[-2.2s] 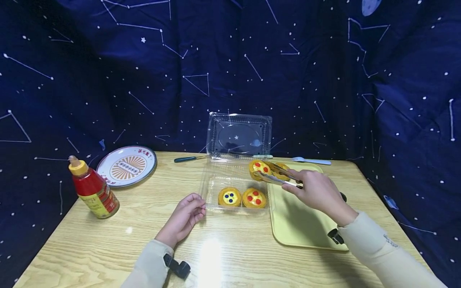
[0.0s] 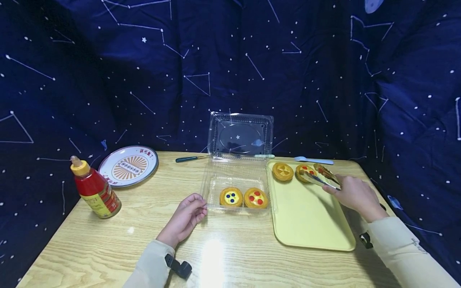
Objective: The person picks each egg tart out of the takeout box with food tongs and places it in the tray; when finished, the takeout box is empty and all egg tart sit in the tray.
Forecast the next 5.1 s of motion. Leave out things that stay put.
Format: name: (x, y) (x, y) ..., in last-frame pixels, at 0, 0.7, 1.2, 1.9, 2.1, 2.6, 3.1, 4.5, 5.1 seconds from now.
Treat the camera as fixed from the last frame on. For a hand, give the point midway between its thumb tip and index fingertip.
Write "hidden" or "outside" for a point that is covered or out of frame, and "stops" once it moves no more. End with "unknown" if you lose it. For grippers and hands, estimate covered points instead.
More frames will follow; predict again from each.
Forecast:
metal food tongs: (324, 178) (314, 179) (292, 187) (265, 193) (259, 194) (256, 193) (251, 195) (287, 185) (309, 188)
egg tart with blueberries: (231, 198) (231, 198) (231, 198) (231, 198) (231, 198) (231, 195) (231, 195) (260, 180) (286, 180)
right hand: (332, 185) (318, 180) (294, 187) (266, 192) (262, 194) (259, 193) (255, 195) (289, 185) (314, 188)

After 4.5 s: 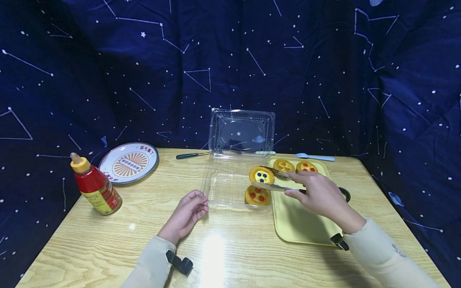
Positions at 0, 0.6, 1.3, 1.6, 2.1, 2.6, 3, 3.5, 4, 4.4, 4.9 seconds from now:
metal food tongs: (288, 182) (310, 185) (311, 194) (308, 193) (315, 186) (297, 188) (287, 188) (278, 190) (273, 192) (271, 193) (268, 193)
egg tart with blueberries: (261, 177) (288, 177) (289, 187) (286, 188) stops
right hand: (290, 182) (316, 185) (315, 192) (313, 193) (319, 188) (301, 188) (290, 189) (281, 191) (276, 192) (274, 194) (270, 193)

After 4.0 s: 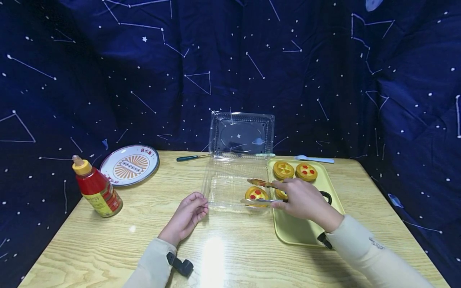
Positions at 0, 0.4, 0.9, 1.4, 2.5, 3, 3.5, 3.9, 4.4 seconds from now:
metal food tongs: (273, 194) (270, 194) (268, 195) (267, 192) (271, 192) (278, 189) (295, 190) (315, 189) (335, 194)
egg tart with red berries: (257, 198) (257, 198) (255, 196) (252, 194) (250, 192) (255, 187) (272, 183) (290, 183) (311, 184)
right hand: (276, 194) (274, 195) (270, 194) (270, 192) (273, 193) (280, 191) (298, 190) (319, 190) (340, 195)

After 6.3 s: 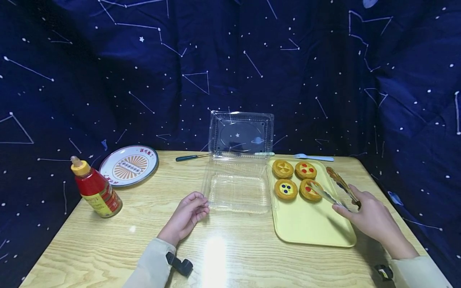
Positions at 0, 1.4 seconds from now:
metal food tongs: (339, 193) (361, 195)
right hand: (346, 195) (365, 193)

